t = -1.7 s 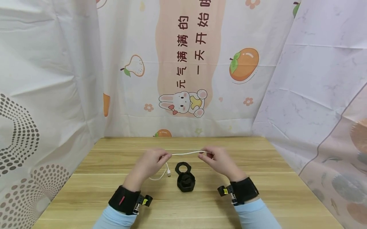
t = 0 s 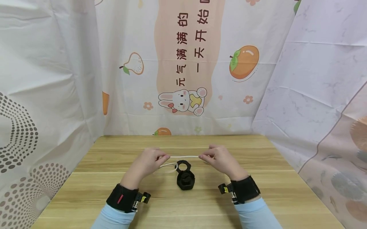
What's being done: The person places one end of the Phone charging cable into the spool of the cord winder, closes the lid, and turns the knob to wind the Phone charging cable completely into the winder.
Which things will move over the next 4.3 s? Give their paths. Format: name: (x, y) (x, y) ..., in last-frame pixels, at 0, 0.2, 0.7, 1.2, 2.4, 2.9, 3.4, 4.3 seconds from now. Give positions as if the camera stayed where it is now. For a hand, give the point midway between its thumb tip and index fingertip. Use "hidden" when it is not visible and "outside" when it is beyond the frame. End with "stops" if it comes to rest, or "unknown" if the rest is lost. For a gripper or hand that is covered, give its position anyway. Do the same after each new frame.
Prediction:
white phone charging cable: (183, 156) (184, 157) (185, 163) (186, 171) (185, 176) stops
left hand: (172, 160) (171, 160) (172, 165) (170, 176) (170, 183) (171, 182) (173, 179) (177, 181)
right hand: (203, 160) (204, 161) (205, 164) (205, 174) (202, 182) (201, 183) (199, 180) (199, 180)

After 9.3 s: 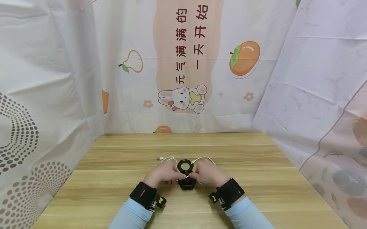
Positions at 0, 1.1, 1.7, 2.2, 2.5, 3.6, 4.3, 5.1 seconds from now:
left hand: (184, 182) (183, 181) (182, 173) (179, 182) (179, 183) (178, 183) (183, 171) (193, 153)

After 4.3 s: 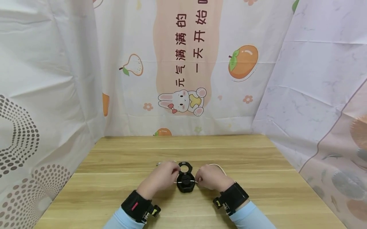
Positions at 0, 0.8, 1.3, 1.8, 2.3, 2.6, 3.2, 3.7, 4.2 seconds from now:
left hand: (183, 173) (193, 155) (184, 159) (182, 164) (183, 165) (182, 163) (183, 161) (184, 160) (185, 163)

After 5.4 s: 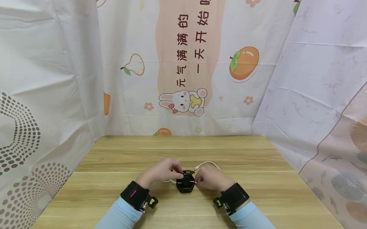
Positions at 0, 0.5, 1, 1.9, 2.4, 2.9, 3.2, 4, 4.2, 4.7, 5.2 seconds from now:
left hand: (185, 178) (187, 180) (187, 183) (188, 182) (189, 185) (189, 186) (189, 185) (189, 184) (189, 185) (190, 184) (193, 181)

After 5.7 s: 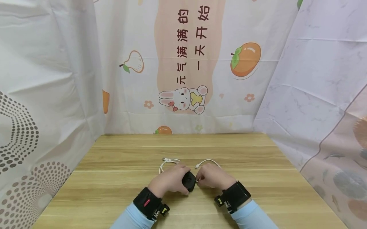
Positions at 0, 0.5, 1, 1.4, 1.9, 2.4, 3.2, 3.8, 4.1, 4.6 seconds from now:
white phone charging cable: (197, 181) (197, 181) (196, 180) (197, 177) (193, 155) (189, 142) (187, 148) (187, 143) (185, 141) (184, 136)
black hexagonal cord winder: (189, 181) (189, 181) (187, 181) (185, 177) (180, 159) (177, 149) (176, 154) (172, 150) (170, 148) (167, 145)
left hand: (193, 184) (192, 184) (191, 183) (191, 179) (184, 160) (181, 149) (181, 155) (178, 150) (175, 148) (172, 145)
right hand: (202, 185) (202, 185) (201, 183) (199, 175) (195, 157) (194, 143) (190, 149) (199, 144) (203, 142) (206, 141)

